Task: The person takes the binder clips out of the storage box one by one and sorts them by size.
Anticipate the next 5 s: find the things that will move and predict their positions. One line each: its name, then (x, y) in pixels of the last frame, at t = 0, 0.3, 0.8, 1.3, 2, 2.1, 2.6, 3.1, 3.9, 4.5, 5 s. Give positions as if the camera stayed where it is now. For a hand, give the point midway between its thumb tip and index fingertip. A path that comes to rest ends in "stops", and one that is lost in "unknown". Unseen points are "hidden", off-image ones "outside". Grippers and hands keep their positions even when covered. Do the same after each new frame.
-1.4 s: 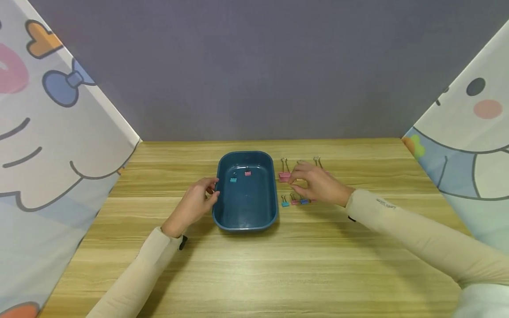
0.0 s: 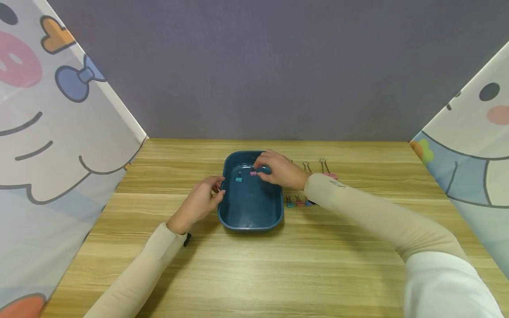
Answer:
small pink binder clip: (253, 173) (253, 173) (253, 173) (252, 174) (252, 176) (253, 176) (251, 175) (254, 174) (288, 177) (306, 181) (321, 194)
right hand: (255, 173) (250, 173) (250, 174) (251, 176) (253, 179) (253, 179) (251, 178) (254, 176) (290, 181) (309, 188) (325, 196)

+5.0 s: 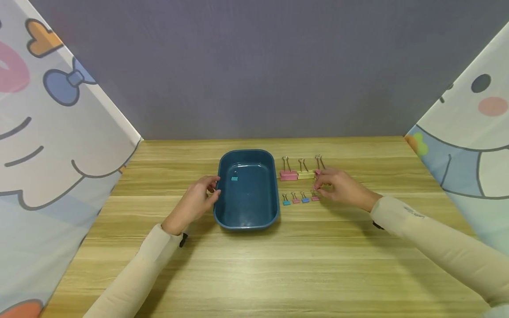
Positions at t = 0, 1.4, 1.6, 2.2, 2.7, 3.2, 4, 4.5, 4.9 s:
small pink binder clip: (316, 191) (325, 200) stops
right hand: (320, 193) (311, 188) (302, 187) (274, 180) (255, 178) (241, 172) (231, 176) (232, 180) (233, 181)

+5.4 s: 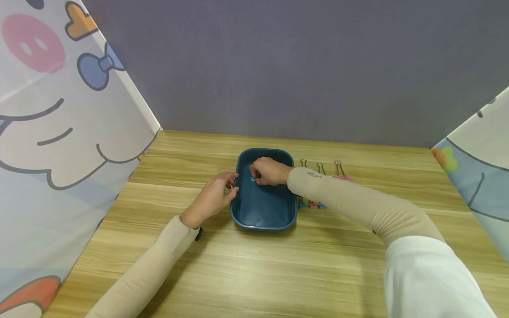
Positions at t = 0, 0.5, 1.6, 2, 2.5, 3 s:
small teal binder clip: (253, 179) (258, 176) (292, 176) (310, 180) (329, 189) (346, 200)
right hand: (255, 181) (258, 178) (294, 180) (311, 185) (332, 194) (350, 205)

